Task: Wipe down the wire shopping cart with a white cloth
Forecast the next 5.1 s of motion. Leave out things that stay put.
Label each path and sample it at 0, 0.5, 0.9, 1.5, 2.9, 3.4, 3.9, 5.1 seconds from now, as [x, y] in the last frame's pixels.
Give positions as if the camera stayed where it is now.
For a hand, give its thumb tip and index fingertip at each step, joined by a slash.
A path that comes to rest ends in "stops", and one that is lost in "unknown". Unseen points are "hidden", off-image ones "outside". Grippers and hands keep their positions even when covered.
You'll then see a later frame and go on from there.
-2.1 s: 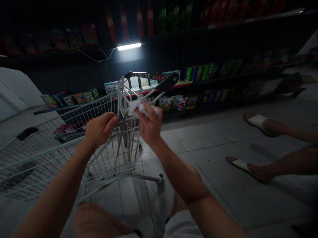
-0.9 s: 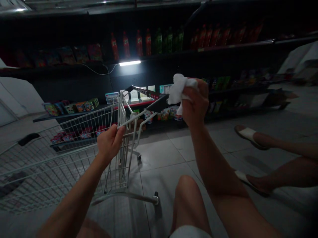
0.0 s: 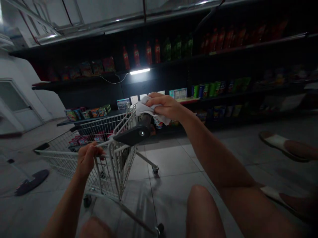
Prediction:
wire shopping cart: [107, 149] [102, 146] [105, 141] [112, 139] [115, 140] [109, 147] hidden [110, 146]
white cloth: [148, 108] [130, 119] [115, 125] [140, 107] [155, 111] [144, 117] [86, 125] [144, 124]
left hand: [95, 144]/[98, 156] [83, 141]/[86, 154] [109, 143]/[105, 132] [81, 146]/[86, 140] [113, 127]/[97, 128] [82, 145]/[81, 137] unknown
right hand: [155, 110]/[144, 114] [139, 116]/[127, 122] [129, 124]/[112, 134] [146, 107]/[137, 109] [155, 120]/[150, 114] [135, 124]/[129, 118] [86, 146]/[78, 149] [141, 126]/[136, 120]

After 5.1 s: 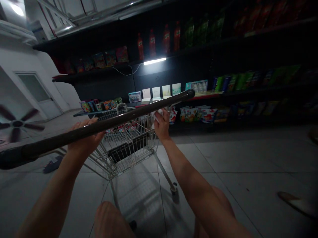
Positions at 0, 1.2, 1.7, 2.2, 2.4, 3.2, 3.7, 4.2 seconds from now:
wire shopping cart: [124, 139] [131, 135] [126, 138] [126, 137] [126, 136] [129, 137] stops
white cloth: [159, 118] [119, 135] [104, 152] [122, 160] [127, 146] [141, 140] [153, 127] [152, 133]
left hand: [107, 129]/[100, 122] [115, 126]/[122, 117] [114, 127]/[118, 122] [121, 147]/[126, 141] [122, 145]/[123, 140] [125, 137]/[122, 136] [128, 140]/[122, 137] [128, 140]/[122, 138]
right hand: [155, 120]/[151, 113] [115, 148]/[110, 147] [105, 159]/[101, 158] [122, 166]/[120, 166] [122, 158]/[119, 158] [144, 135]/[143, 133] [151, 134]/[149, 126] [154, 127]/[153, 128]

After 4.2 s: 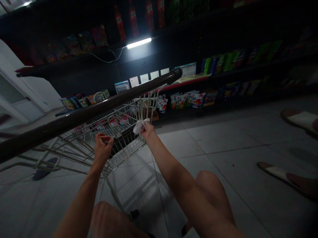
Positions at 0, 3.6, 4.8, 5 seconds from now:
wire shopping cart: [112, 132] [110, 138] stops
white cloth: [140, 126] hidden [153, 107] [160, 97]
left hand: [112, 139]/[105, 137] [85, 169]/[86, 169] [87, 175]/[79, 178] [110, 166]/[106, 166]

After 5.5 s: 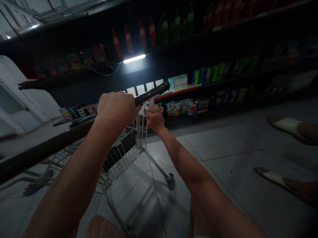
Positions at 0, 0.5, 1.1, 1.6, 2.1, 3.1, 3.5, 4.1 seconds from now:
wire shopping cart: [112, 142] [111, 141] [106, 141] [108, 138] [116, 135] [126, 133] [125, 131] [121, 133]
white cloth: [148, 107] [159, 84] [149, 118] [132, 105] [130, 140] [134, 152] [118, 149] [113, 153]
left hand: [140, 104]/[128, 104] [134, 110]/[123, 107] [103, 127]/[88, 124] [65, 131]/[63, 131] [78, 138]/[81, 125] [65, 136]/[65, 131] [49, 141]/[48, 136] [108, 125]/[98, 129]
right hand: [149, 116]/[144, 110] [161, 95]/[158, 85] [148, 102]/[144, 99] [138, 112]/[131, 109] [131, 147]/[127, 148] [134, 162]/[130, 163] [118, 158]/[113, 157] [114, 160]/[108, 160]

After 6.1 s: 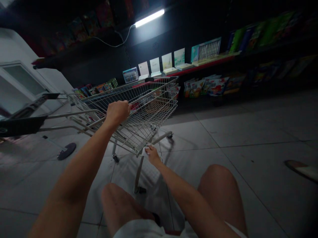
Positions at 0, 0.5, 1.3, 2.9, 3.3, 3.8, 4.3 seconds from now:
wire shopping cart: [133, 116] [133, 116] [138, 119] [133, 124] stops
white cloth: [147, 149] [140, 134] [148, 145] [146, 152] [155, 120] [160, 125] [142, 116]
left hand: [131, 106]/[125, 107] [130, 108]/[124, 111] [130, 112]/[125, 115] [117, 122]/[110, 124] [118, 122]/[110, 123] stops
right hand: [149, 151]/[145, 149] [142, 132]/[145, 123] [148, 147]/[143, 143] [149, 147]/[145, 148] [156, 124]/[153, 118] [159, 129]/[156, 127] [143, 121]/[140, 114]

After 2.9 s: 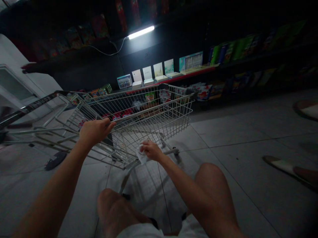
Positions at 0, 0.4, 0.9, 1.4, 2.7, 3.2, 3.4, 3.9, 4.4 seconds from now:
wire shopping cart: [129, 126] [128, 125] [128, 124] [128, 125] [126, 124] [126, 125] [126, 125] [125, 125] [122, 128]
white cloth: [142, 154] [149, 122] [154, 127] [138, 118] hidden [149, 157] [148, 152] [146, 127] [139, 121]
left hand: [114, 124]/[107, 126] [116, 124]/[107, 126] [117, 123]/[109, 124] [117, 124]/[108, 125] [118, 124]/[109, 123] [118, 124]/[109, 123] [117, 124]/[108, 124] [109, 125]/[101, 130] [133, 112]/[129, 120]
right hand: [145, 149]/[141, 150] [151, 125]/[148, 120] [154, 131]/[151, 129] [139, 123]/[136, 116] unknown

